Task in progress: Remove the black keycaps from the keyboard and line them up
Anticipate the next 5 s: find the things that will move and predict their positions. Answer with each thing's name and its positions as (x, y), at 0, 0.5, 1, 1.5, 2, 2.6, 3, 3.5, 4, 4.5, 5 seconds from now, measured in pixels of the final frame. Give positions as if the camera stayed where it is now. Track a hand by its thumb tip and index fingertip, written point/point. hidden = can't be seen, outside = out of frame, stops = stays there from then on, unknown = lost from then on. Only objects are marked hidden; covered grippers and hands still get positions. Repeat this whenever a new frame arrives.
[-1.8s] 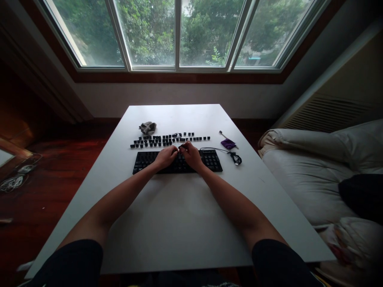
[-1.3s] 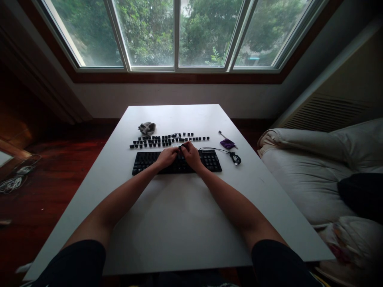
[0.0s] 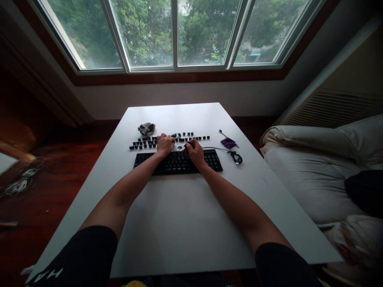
wire keycap puller: (187, 145) (187, 145) (186, 146) (182, 149) (180, 152) (183, 148) (185, 147) (185, 146) stops
left hand: (175, 143)/(176, 143) (174, 141)/(175, 142) (172, 144)/(174, 145) (176, 159)/(180, 157) (178, 160)/(180, 158) (179, 155)/(180, 153) (178, 152)/(180, 153) (180, 148)/(180, 152) (180, 149)/(181, 153) (179, 150)/(181, 153) (181, 153)/(183, 151)
right hand: (187, 144)/(189, 146) (187, 144)/(188, 146) (184, 146)/(186, 147) (181, 151)/(182, 150) (181, 155)/(180, 154) (183, 148)/(185, 149) (182, 149)/(183, 150) (185, 145)/(186, 146) stops

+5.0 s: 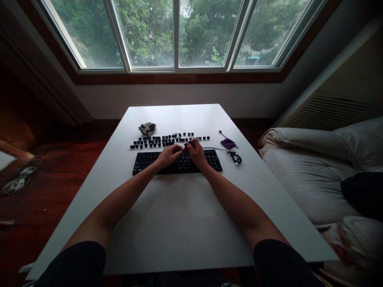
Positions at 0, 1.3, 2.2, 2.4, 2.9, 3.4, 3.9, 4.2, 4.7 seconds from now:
black keycap: (181, 149) (179, 149) (179, 150) (179, 149) (178, 148) (174, 140) stops
left hand: (182, 152)/(183, 150) (179, 153)/(181, 150) (180, 152)/(182, 148) (178, 152)/(183, 147) (177, 152)/(180, 146) (174, 144)/(176, 138) (176, 143)/(179, 141) stops

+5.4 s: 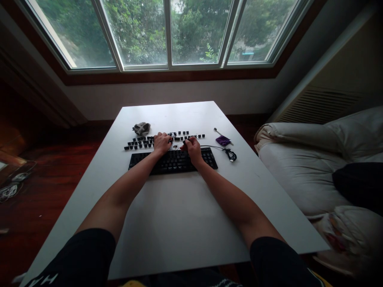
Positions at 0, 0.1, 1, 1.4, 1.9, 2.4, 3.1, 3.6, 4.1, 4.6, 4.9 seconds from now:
wire keycap puller: (186, 142) (186, 142) (177, 147) (178, 151) (184, 148) (185, 148) (186, 147) (187, 147) (188, 147) (189, 146) (191, 145)
black keycap: hidden hidden hidden hidden hidden hidden (181, 150) (181, 149) (178, 147) (174, 143) (172, 140)
left hand: (171, 143)/(172, 141) (170, 143)/(172, 141) (171, 158)/(175, 154) (175, 159)/(176, 156) (178, 157)/(181, 155) (181, 153)/(183, 154) (182, 151)/(183, 152) (182, 151)/(183, 151) (177, 149)/(181, 146) (175, 146)/(177, 144) (172, 142)/(174, 142)
right hand: (186, 139)/(188, 142) (186, 139)/(188, 141) (177, 148)/(179, 146) (178, 153)/(180, 153) (184, 147)/(187, 148) (184, 148)/(187, 149) (185, 146)/(189, 148) (187, 145)/(190, 147) (188, 145)/(191, 147) (189, 144)/(192, 146) (191, 143)/(194, 145)

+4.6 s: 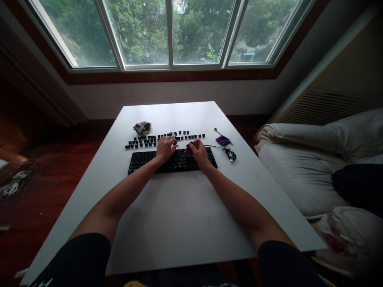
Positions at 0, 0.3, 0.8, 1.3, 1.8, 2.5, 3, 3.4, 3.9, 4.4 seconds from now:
wire keycap puller: (189, 145) (191, 144) (204, 139) stops
black keycap: (175, 142) (173, 139) (185, 138) (185, 140) (179, 141) (174, 140) (181, 143) (181, 143) (180, 140) (175, 139)
left hand: (175, 145)/(177, 144) (172, 141)/(174, 141) (187, 142)/(188, 139) (186, 140)/(188, 141) (180, 143)/(182, 141) (175, 143)/(177, 140) (179, 146)/(184, 143) (181, 147)/(185, 145) (181, 144)/(184, 140) (176, 143)/(177, 140)
right hand: (189, 143)/(192, 145) (191, 142)/(195, 144) (205, 136)/(208, 139) (206, 136)/(208, 139) (205, 137)/(207, 140) stops

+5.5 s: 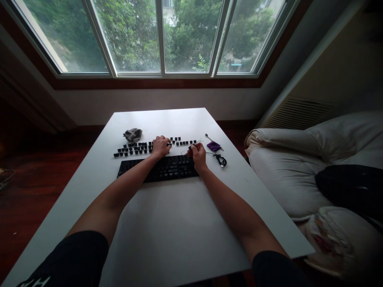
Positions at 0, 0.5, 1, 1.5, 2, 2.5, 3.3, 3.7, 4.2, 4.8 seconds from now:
wire keycap puller: (192, 146) (192, 146) (192, 147) (181, 150) (180, 151) (178, 151) (175, 151) (171, 157) (173, 156) (176, 154)
left hand: (170, 146)/(171, 144) (176, 143)/(177, 141) (176, 145)/(176, 143) (170, 154)/(171, 153) (171, 164)/(171, 162) (172, 165)/(172, 163) (170, 165)/(170, 161) (168, 166)/(169, 162) (170, 167)/(169, 162) (172, 163)/(170, 161)
right hand: (192, 144)/(195, 147) (192, 144)/(195, 147) (192, 145)/(195, 147) (180, 149)/(181, 149) (180, 150)/(179, 144) (178, 151)/(180, 139) (175, 153)/(175, 150) (174, 160)/(170, 158) (172, 158)/(171, 155) (176, 153)/(179, 151)

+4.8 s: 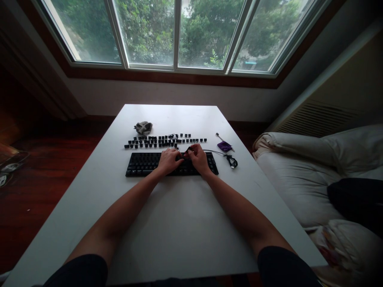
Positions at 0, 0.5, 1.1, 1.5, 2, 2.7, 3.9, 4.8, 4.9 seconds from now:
wire keycap puller: (189, 151) (194, 144) (197, 145) (201, 144) (204, 144) (204, 144) (195, 149) stops
black keycap: (183, 155) (183, 152) (181, 151) (181, 150) (178, 142) (181, 142) hidden hidden hidden
left hand: (183, 160)/(181, 158) (185, 155)/(186, 152) (184, 155)/(183, 149) (183, 153)/(182, 149) (181, 145)/(180, 142) (184, 146)/(182, 144) (188, 160)/(189, 158) stops
right hand: (189, 150)/(191, 148) (193, 146)/(196, 146) (197, 143)/(201, 146) (202, 142)/(207, 144) (205, 142)/(209, 143) (205, 142)/(209, 143) (194, 149)/(195, 148) (194, 153)/(195, 153) (195, 152)/(196, 152)

